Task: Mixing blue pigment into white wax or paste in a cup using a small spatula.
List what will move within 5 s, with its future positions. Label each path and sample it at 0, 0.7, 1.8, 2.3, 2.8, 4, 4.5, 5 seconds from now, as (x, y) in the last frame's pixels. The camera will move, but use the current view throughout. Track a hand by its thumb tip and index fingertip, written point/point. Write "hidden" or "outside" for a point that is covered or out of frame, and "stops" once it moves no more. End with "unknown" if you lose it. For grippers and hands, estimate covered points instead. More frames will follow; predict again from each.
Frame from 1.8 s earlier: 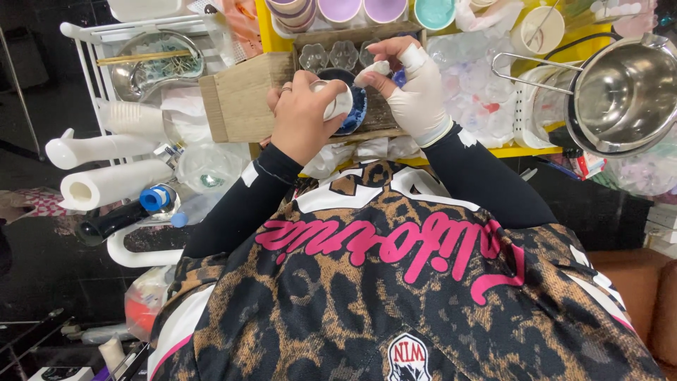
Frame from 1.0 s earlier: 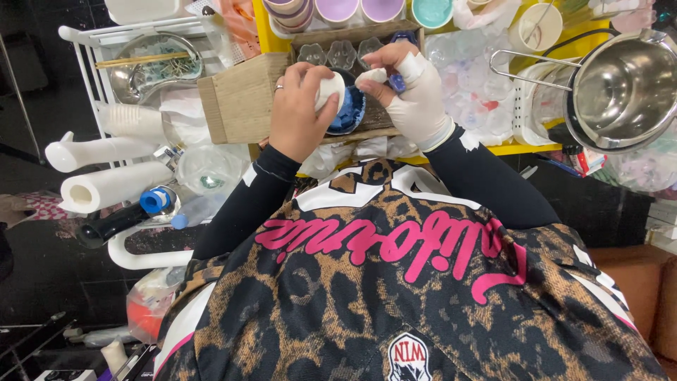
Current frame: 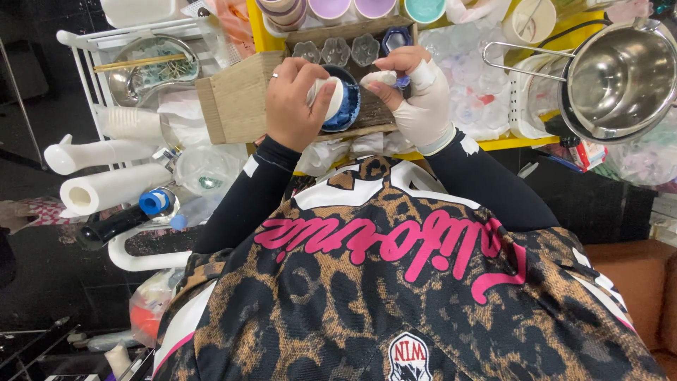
white paper cup: (326, 96) (309, 82) (300, 85) (324, 103) (368, 105) (388, 134) (333, 91) (279, 69)
small metal spatula with white-wrapped handle: (371, 79) (376, 83) (392, 73) (384, 128) (418, 136) (421, 110) (375, 106) (317, 84)
left hand: (332, 83)/(324, 77) (286, 52)/(305, 57) (267, 61)/(290, 62) (298, 73)/(321, 67) (345, 72)/(367, 63) (387, 88)/(402, 95) (309, 67)/(326, 63) (260, 39)/(270, 46)
right hand: (369, 87)/(382, 66) (378, 87)/(388, 70) (420, 64)/(425, 57) (385, 171)/(414, 145) (402, 158)/(428, 152) (394, 137)/(410, 109) (368, 121)/(379, 98) (320, 98)/(327, 89)

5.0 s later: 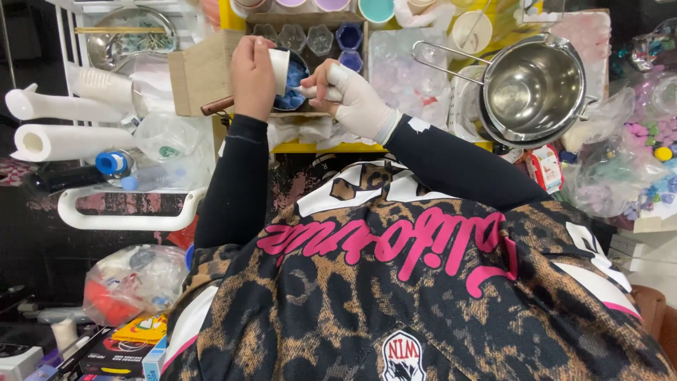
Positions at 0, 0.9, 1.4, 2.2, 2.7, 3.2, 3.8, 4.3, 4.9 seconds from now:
white paper cup: (274, 71) (258, 76) (251, 81) (257, 112) (261, 113) (263, 113) (253, 107) (246, 106) (247, 108)
small metal spatula with white-wrapped handle: (312, 92) (326, 85) (337, 75) (327, 60) (320, 71) (319, 80) (333, 65) (337, 79) (337, 68)
left hand: (258, 39)/(267, 47) (237, 46)/(252, 53) (218, 59)/(241, 55) (224, 97)/(243, 92) (228, 96)/(247, 90) (229, 95)/(248, 89) (220, 98)/(240, 84) (213, 99)/(229, 87) (213, 101)/(228, 89)
right hand: (313, 107)/(321, 99) (330, 93)/(342, 83) (353, 77)/(364, 65) (323, 61)/(327, 61) (314, 81)/(320, 76) (314, 88)/(319, 84) (342, 67)/(349, 59) (344, 71)/(343, 69) (346, 51)/(350, 52)

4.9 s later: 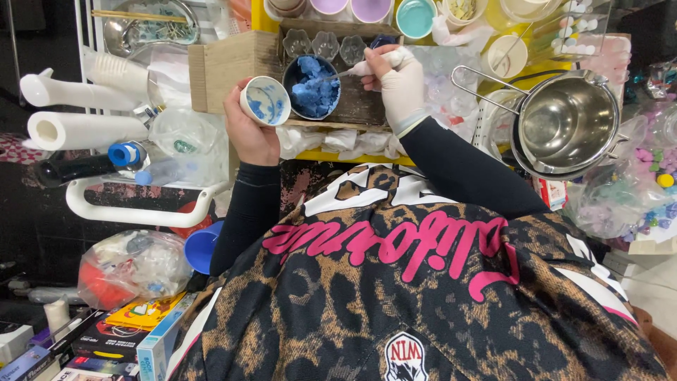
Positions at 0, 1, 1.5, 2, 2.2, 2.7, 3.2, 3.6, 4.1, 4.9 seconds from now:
white paper cup: (266, 102) (271, 97) (272, 99) (272, 99) (272, 99) (272, 98) (271, 99) (289, 105) (360, 106) (361, 109)
small metal spatula with white-wrapped handle: (359, 69) (370, 64) (377, 63) (381, 64) (384, 63) (389, 69) (392, 85) (401, 99) (423, 143) (404, 158)
left hand: (232, 92)/(248, 80) (238, 85)/(255, 76) (238, 86)/(256, 79) (238, 85)/(256, 78) (238, 86)/(257, 78) (237, 85)/(255, 78) (238, 85)/(255, 78) (259, 82)/(284, 69) (336, 66)/(369, 72) (346, 74)/(372, 81)
right hand: (370, 52)/(373, 54) (379, 64)/(393, 49) (389, 61)/(403, 47) (393, 60)/(406, 46) (396, 60)/(409, 47) (400, 67)/(416, 55) (409, 84)/(421, 74) (428, 95)/(428, 92) (419, 161)/(453, 156) (401, 181)/(404, 168)

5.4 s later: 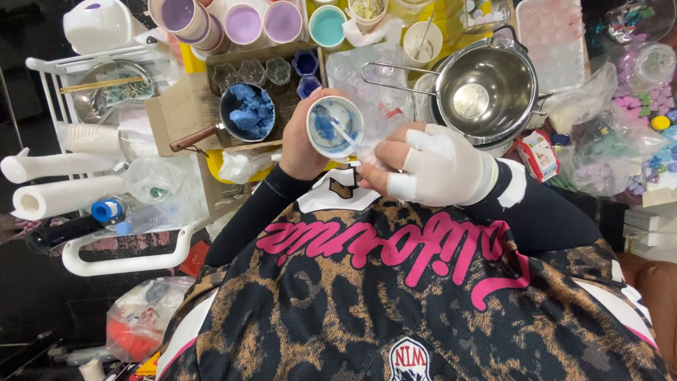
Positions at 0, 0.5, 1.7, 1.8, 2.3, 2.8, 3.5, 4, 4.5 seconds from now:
white paper cup: (334, 126) (335, 141) (339, 138) (336, 137) (335, 140) (342, 143) (339, 139) (346, 134) (343, 130)
small metal spatula with white-wrapped handle: (367, 158) (374, 177) (382, 155) (375, 168) (381, 165) (391, 150) (391, 155) (395, 149) (390, 158)
left hand: (314, 92)/(343, 102) (332, 101)/(355, 128) (325, 101)/(352, 116) (322, 99)/(348, 112) (322, 104)/(349, 116) (330, 106)/(358, 121) (324, 106)/(349, 113) (327, 103)/(356, 109) (322, 96)/(353, 102)
right hand: (371, 184)/(361, 169) (388, 203)/(382, 188) (384, 179)/(385, 170) (380, 194)/(379, 181) (386, 185)/(390, 175) (396, 172)/(396, 164) (397, 174)/(397, 167) (395, 169)/(398, 160) (397, 174)/(396, 167)

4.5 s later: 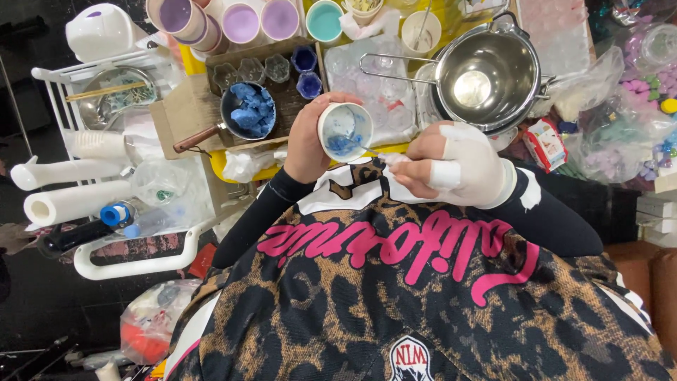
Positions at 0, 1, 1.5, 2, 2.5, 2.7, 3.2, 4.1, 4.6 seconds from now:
small metal spatula with white-wrapped handle: (391, 159) (373, 162) (403, 130) (376, 169) (386, 142) (374, 168) (386, 146) (388, 153) (374, 163)
right hand: (399, 175)/(397, 168) (369, 188)/(377, 176) (414, 126)/(420, 135) (379, 188)/(384, 181) (382, 149)/(397, 153) (376, 185)/(381, 176) (385, 153)/(399, 159) (391, 171)/(395, 161) (375, 191)/(377, 178)

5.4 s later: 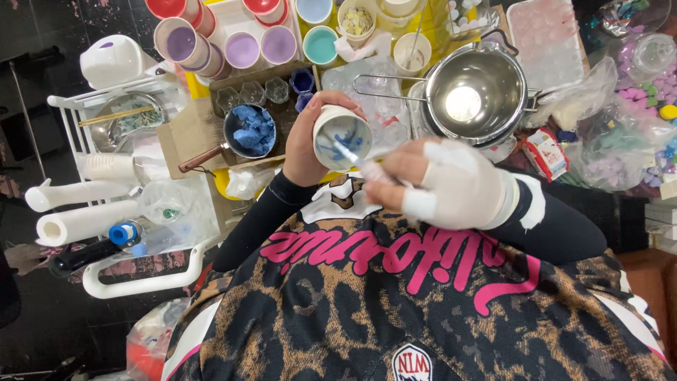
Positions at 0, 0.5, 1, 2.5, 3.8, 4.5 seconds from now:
white paper cup: (342, 138) (336, 139) (336, 137) (331, 118) (328, 123) (328, 130)
small metal spatula with white-wrapped handle: (369, 169) (385, 162) (376, 173) (381, 147) (400, 149) (411, 139)
left hand: (315, 99)/(347, 107) (310, 100)/(341, 108) (310, 101)/(341, 107) (291, 100)/(321, 91) (287, 104)/(316, 93) (293, 118)/(316, 99)
right hand: (379, 196)/(373, 182) (394, 189)/(390, 177) (390, 202)/(385, 187) (383, 165)/(382, 152) (406, 162)/(410, 156) (416, 150)/(420, 146)

